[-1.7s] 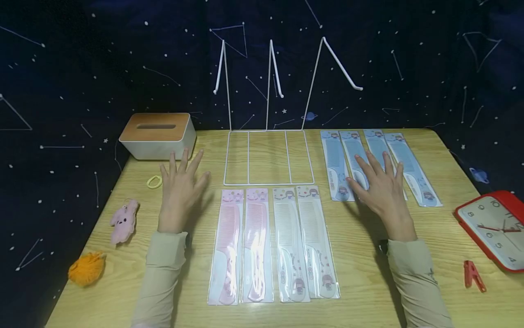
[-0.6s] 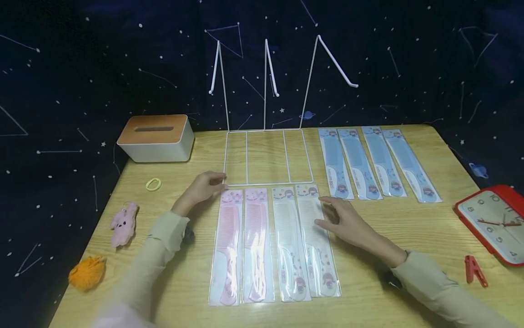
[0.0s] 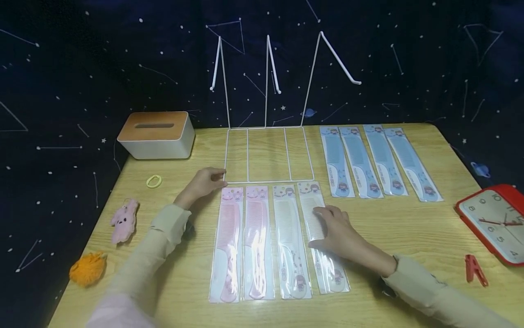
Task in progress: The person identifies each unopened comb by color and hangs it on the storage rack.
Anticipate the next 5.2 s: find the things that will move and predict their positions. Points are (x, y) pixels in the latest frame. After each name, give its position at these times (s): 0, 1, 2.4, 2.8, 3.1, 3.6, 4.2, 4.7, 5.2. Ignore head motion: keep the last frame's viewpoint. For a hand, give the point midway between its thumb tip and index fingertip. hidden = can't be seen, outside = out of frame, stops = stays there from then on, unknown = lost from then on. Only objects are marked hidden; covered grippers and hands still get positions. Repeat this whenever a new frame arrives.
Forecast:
white comb in packaging: (323, 235) (284, 171) (228, 107) (225, 105) (222, 101) stops
white comb in packaging: (291, 239) (291, 239) (291, 239) (291, 239) (291, 239) (291, 239) (292, 239) (304, 237) (301, 203)
right hand: (317, 225) (296, 179) (240, 114) (244, 116) (257, 129) (284, 198) (284, 224) (300, 223) (299, 194)

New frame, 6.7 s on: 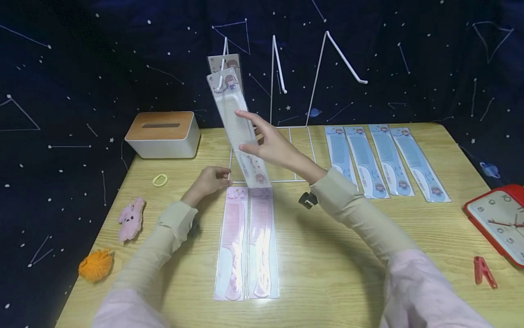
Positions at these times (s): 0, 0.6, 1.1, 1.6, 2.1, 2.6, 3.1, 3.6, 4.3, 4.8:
white comb in packaging: (240, 130) (233, 117) (229, 110) stops
pink comb in packaging: (262, 241) (262, 241) (262, 241) (262, 241) (263, 240) (287, 242) (297, 237) (291, 220) (294, 154) (285, 137)
right hand: (244, 130) (240, 120) (244, 125) (269, 180) (266, 216) (273, 230) (284, 224) (288, 202) (306, 143) (296, 125)

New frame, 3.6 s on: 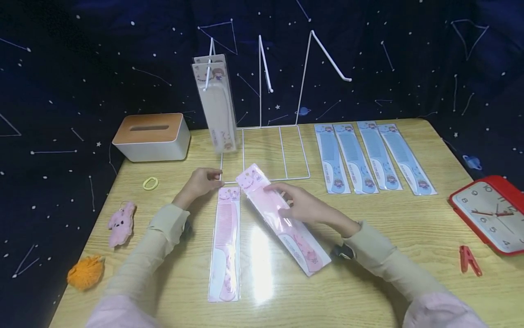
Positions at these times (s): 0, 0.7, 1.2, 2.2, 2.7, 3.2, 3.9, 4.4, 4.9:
pink comb in packaging: (282, 218) (283, 153) (274, 136) (263, 106) stops
pink comb in packaging: (226, 242) (226, 242) (226, 242) (226, 242) (226, 242) (226, 241) (269, 238) (289, 232) (293, 230)
right hand: (278, 200) (294, 142) (284, 124) (277, 120) (257, 181) (232, 220) (264, 225) (285, 219) (287, 210)

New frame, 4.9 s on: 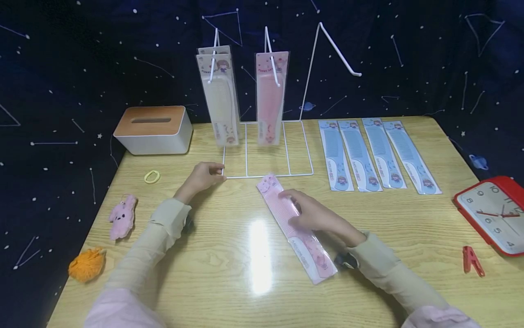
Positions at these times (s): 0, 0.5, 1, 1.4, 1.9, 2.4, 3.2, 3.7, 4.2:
pink comb in packaging: (296, 227) (288, 169) (282, 148) (273, 123) (267, 105) stops
right hand: (290, 207) (298, 164) (294, 141) (285, 119) (279, 107) (290, 114) (371, 141) (416, 146) (420, 160)

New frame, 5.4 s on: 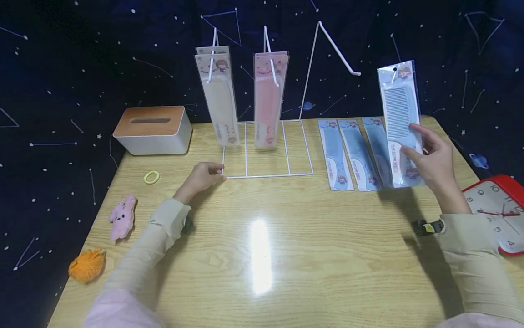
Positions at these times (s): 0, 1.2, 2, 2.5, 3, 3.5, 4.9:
blue comb in packaging: (402, 124) (353, 128) (323, 92) (318, 85) stops
right hand: (411, 135) (362, 148) (331, 113) (336, 119) (368, 136) (384, 150) (395, 150)

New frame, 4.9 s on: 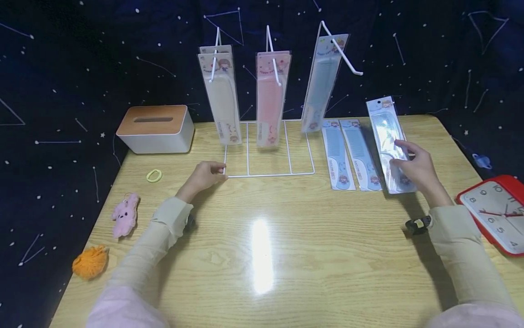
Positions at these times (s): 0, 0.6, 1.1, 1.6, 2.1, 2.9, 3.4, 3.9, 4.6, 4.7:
blue comb in packaging: (391, 145) (388, 136) (363, 138) (340, 113) (329, 93) (323, 86) stops
blue comb in packaging: (360, 154) (360, 154) (360, 154) (360, 154) (360, 154) (360, 154) (361, 153) (366, 156) (378, 145) (379, 143)
right hand: (398, 150) (395, 159) (374, 160) (346, 133) (335, 115) (354, 140) (361, 155) (368, 159) (382, 150) (384, 149)

